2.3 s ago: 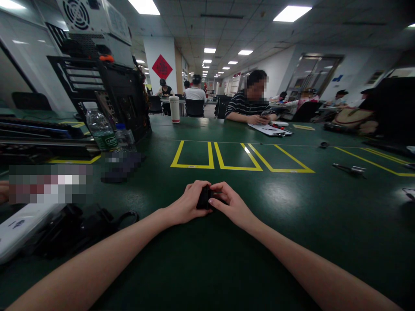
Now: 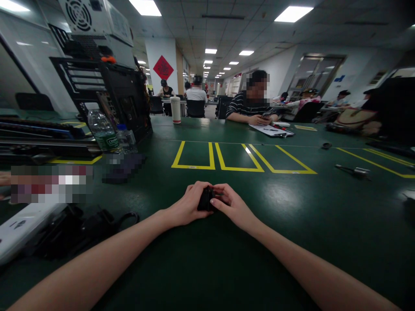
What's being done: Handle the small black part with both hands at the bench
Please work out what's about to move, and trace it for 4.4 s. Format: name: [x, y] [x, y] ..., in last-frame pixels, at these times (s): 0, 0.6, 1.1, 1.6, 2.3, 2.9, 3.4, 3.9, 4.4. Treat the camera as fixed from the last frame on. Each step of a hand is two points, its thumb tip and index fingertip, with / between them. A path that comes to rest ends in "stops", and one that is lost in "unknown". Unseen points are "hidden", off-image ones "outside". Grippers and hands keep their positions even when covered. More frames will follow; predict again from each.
right hand: [213, 201]/[211, 191] [212, 205]/[210, 191] [212, 203]/[211, 190] [213, 203]/[212, 190] [213, 206]/[212, 194] [213, 200]/[210, 195] [212, 204]/[211, 194] [211, 204]/[211, 195] [212, 211]/[211, 196]

